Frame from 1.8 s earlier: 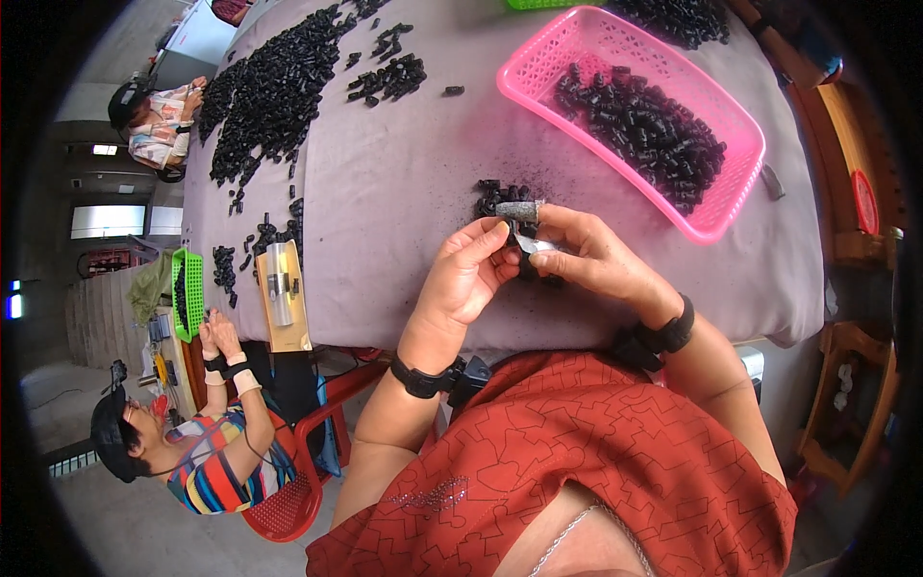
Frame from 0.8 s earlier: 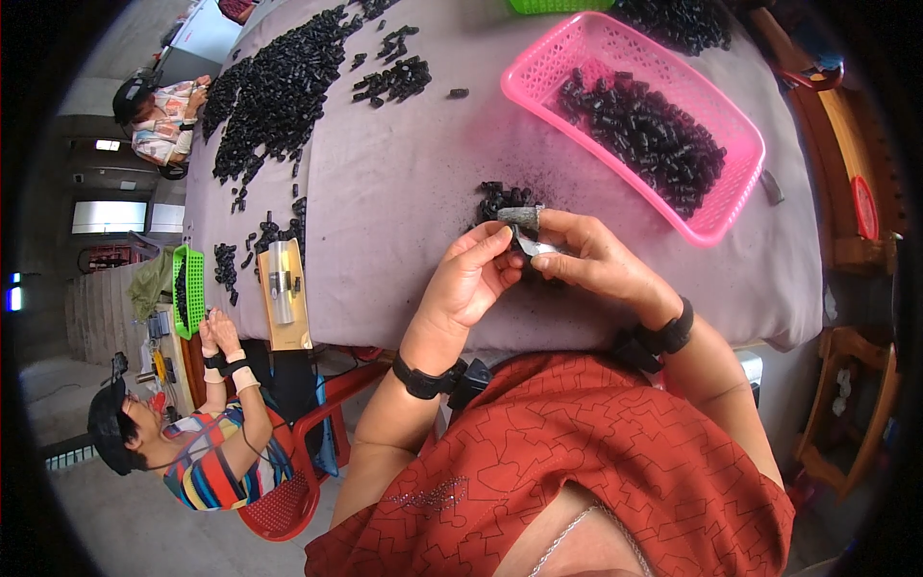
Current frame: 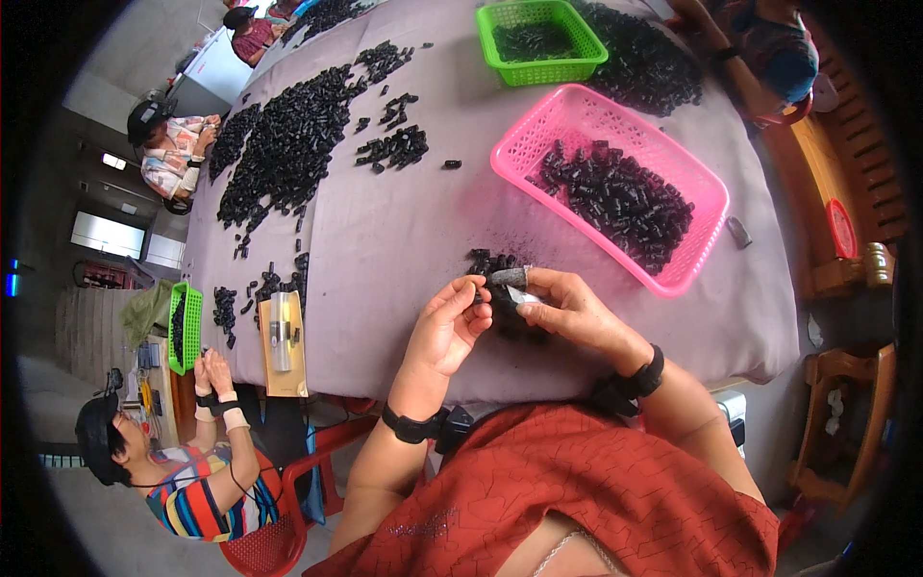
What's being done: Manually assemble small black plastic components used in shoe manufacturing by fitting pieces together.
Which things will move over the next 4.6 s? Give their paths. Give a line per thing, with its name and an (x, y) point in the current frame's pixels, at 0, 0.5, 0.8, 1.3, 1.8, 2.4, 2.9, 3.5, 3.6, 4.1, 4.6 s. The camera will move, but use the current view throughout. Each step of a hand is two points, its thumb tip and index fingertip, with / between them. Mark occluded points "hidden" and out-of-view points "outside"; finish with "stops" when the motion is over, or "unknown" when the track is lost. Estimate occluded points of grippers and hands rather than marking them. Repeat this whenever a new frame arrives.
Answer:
small metal blade: (522, 297) (519, 296) (518, 296) (515, 308) (517, 309) (518, 309) (516, 309) (515, 311) (516, 311) (532, 269) (540, 256)
small black plastic piece: (482, 293) (487, 291) (491, 286) (501, 293) (503, 293) (503, 296) (502, 297) (502, 300) (503, 299) (516, 216) hidden
left hand: (468, 287)/(477, 280) (471, 288)/(481, 274) (477, 288)/(485, 271) (493, 289)/(497, 269) (492, 286)/(501, 267) (494, 291)/(501, 269) (494, 293)/(503, 272) (493, 295)/(501, 273) (492, 295)/(502, 273) (511, 220)/(520, 203) (467, 238)/(471, 222)
right hand: (521, 310)/(503, 285) (521, 310)/(502, 288) (520, 309)/(500, 280) (518, 323)/(497, 289) (517, 320)/(497, 281) (520, 317)/(496, 288) (518, 315)/(498, 302) (517, 320)/(495, 297) (517, 318)/(496, 300) (531, 275)/(520, 279) (536, 265)/(529, 270)

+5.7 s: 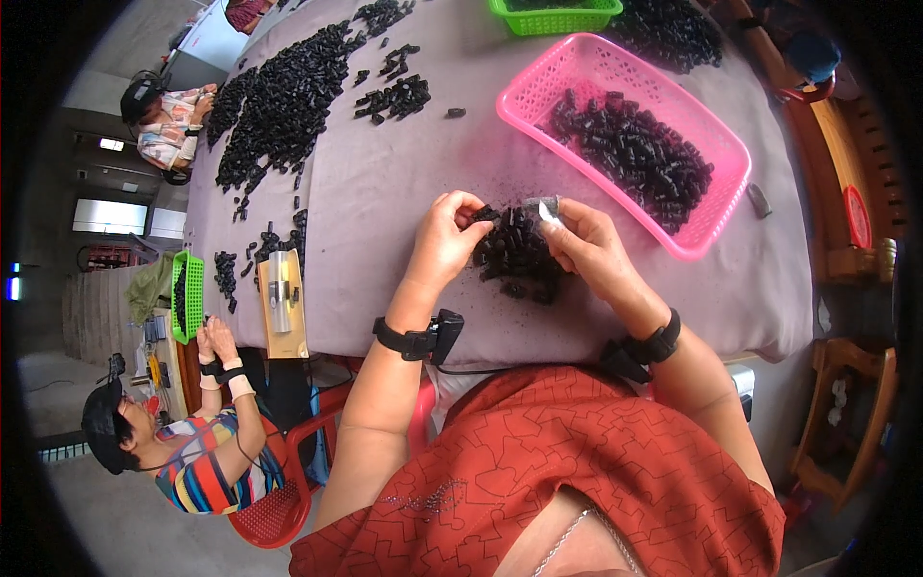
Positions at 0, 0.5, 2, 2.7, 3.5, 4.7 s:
small metal blade: (547, 213) (543, 215) (543, 217) (528, 246) (522, 262) (522, 260)
small black plastic piece: (482, 216) (474, 229) (484, 235) (512, 240) stops
left hand: (487, 224)/(480, 209) (482, 237)/(473, 220) (490, 245)/(484, 233) (504, 243)/(516, 235) (497, 236)/(512, 230) (494, 234)/(510, 232)
right hand: (544, 222)/(536, 223) (541, 227)/(536, 230) (538, 231)/(536, 232) (529, 259)/(514, 236) (524, 276)/(510, 228) (524, 272)/(507, 237)

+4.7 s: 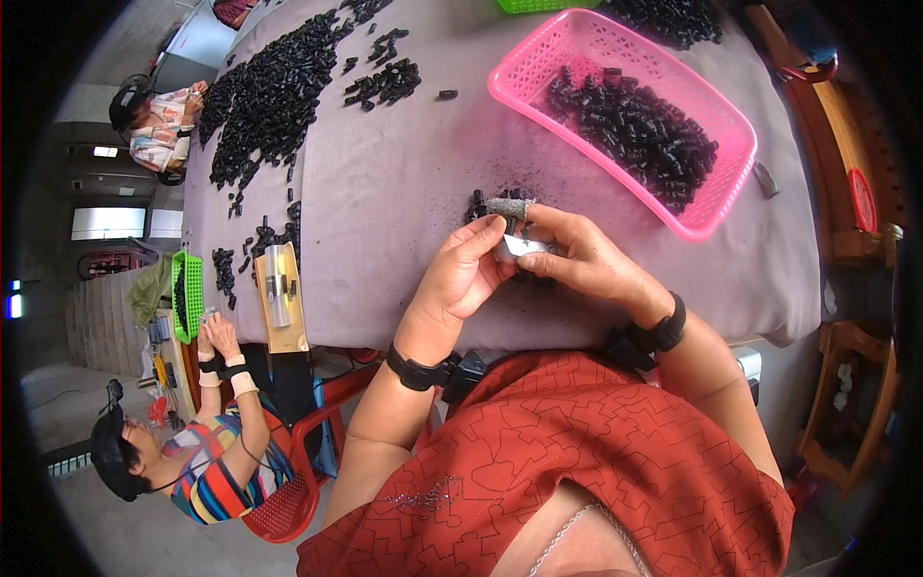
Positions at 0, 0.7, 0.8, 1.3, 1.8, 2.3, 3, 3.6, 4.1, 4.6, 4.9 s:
small metal blade: (521, 245) (523, 249) (522, 249) (522, 246) (522, 245) (522, 242) (522, 234) (525, 241) (525, 233) (527, 223) (533, 227)
small black plastic piece: (509, 225) (511, 229) (511, 229) (511, 228) (510, 228) (509, 229) (511, 238) (514, 250) (518, 249) (580, 137) hidden
left hand: (490, 219)/(508, 216) (492, 224)/(510, 221) (492, 224)/(510, 221) (490, 222)/(507, 219) (491, 223)/(508, 219) (495, 224)/(508, 223) (499, 228)/(510, 229) (503, 239)/(516, 231) (504, 238)/(516, 230) (570, 144)/(580, 131) (603, 156)/(610, 131)
right hand: (523, 258)/(504, 222) (523, 262)/(505, 223) (523, 262)/(505, 223) (524, 260)/(502, 222) (523, 260)/(502, 222) (524, 258)/(505, 224) (527, 252)/(509, 233) (526, 259)/(507, 242) (528, 250)/(510, 230) (529, 240)/(520, 228) (530, 240)/(522, 228)

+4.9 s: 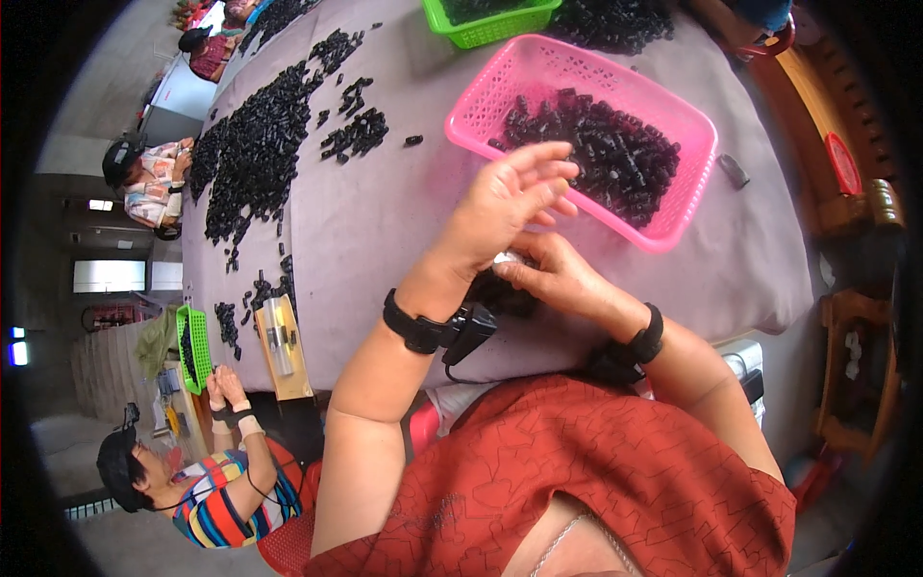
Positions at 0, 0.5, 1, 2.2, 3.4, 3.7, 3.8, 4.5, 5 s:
small metal blade: (505, 258) (516, 222) (513, 229) (503, 246) (495, 285) stops
small black plastic piece: hidden hidden (485, 233) (494, 260) (484, 269) stops
left hand: (558, 182)/(566, 154) (437, 263)/(443, 256) (488, 235)/(480, 220) (483, 262)/(488, 250) (469, 265)/(482, 264) stops
right hand: (502, 272)/(495, 260) (513, 237)/(508, 233) (511, 242)/(507, 233) (506, 260)/(501, 256) (498, 300)/(476, 257) stops

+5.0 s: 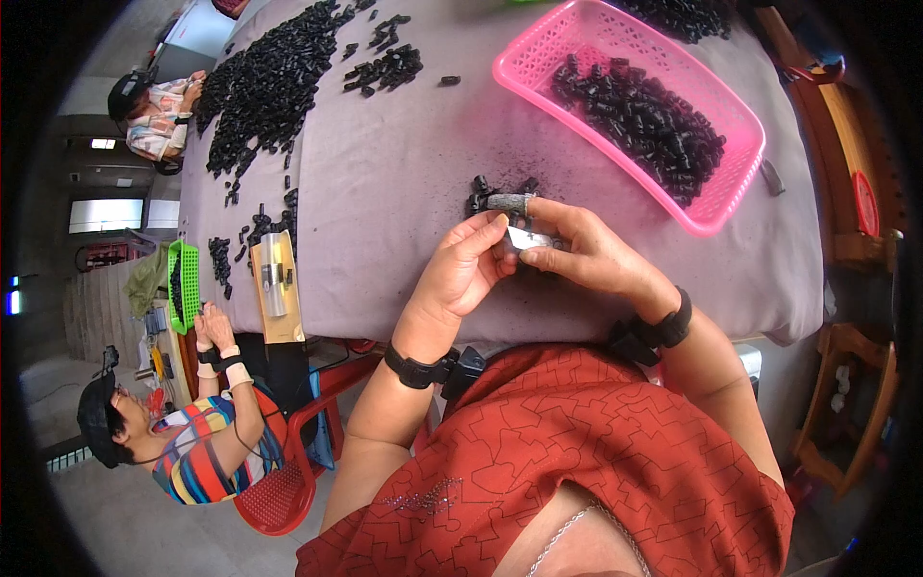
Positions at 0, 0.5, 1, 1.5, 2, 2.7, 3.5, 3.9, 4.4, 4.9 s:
small metal blade: (525, 238) (525, 235) (526, 240) (525, 238) (524, 234) (523, 236) (522, 245) (523, 245) (526, 234) (539, 201)
small black plastic piece: (513, 222) (510, 227) (513, 224) (513, 223) (512, 221) (512, 223) (510, 226) (510, 228) (508, 234) (496, 184)
left hand: (496, 215)/(512, 214) (498, 219)/(510, 220) (495, 220)/(508, 217) (497, 217)/(510, 216) (495, 218)/(509, 217) (494, 220)/(508, 221) (495, 219)/(508, 220) (491, 222)/(515, 221) (498, 221)/(513, 226) (481, 181)/(487, 178)
right hand: (525, 254)/(505, 216) (525, 250)/(505, 222) (525, 256)/(505, 216) (525, 253)/(507, 216) (523, 250)/(508, 219) (522, 253)/(508, 222) (522, 260)/(502, 221) (523, 256)/(504, 235) (528, 247)/(510, 235) (539, 217)/(531, 217)

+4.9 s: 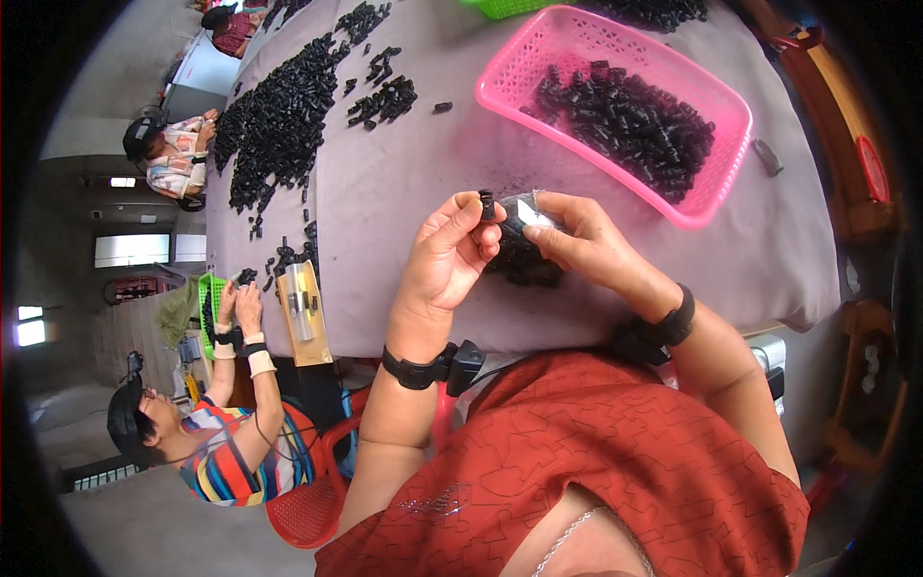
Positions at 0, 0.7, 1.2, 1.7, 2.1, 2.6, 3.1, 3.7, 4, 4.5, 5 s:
small metal blade: (531, 216) (538, 206) (559, 176) (560, 204) (595, 237) (511, 296) (428, 408) (483, 352) (483, 343) (485, 350) (505, 341)
small black plastic piece: hidden hidden hidden (478, 250) (467, 257) (472, 266) (410, 360) (476, 334) (482, 326) (481, 332) (496, 336)
left hand: (473, 203)/(479, 200) (545, 126)/(554, 105) (487, 251)/(481, 228) (489, 260)/(485, 238) (477, 263)/(474, 246) (478, 272)/(470, 261) (393, 361)/(397, 330) (459, 331)/(470, 310) (467, 322)/(477, 307) (466, 326)/(478, 299) (479, 331)/(496, 298)
right hand: (531, 232)/(526, 232) (533, 228)/(530, 210) (557, 184)/(536, 163) (554, 226)/(554, 213) (589, 263)/(579, 235) (518, 322)/(520, 294) (440, 431)/(417, 379) (490, 371)/(492, 342) (491, 362)/(481, 322) (488, 367)/(477, 325) (508, 360)/(490, 317)

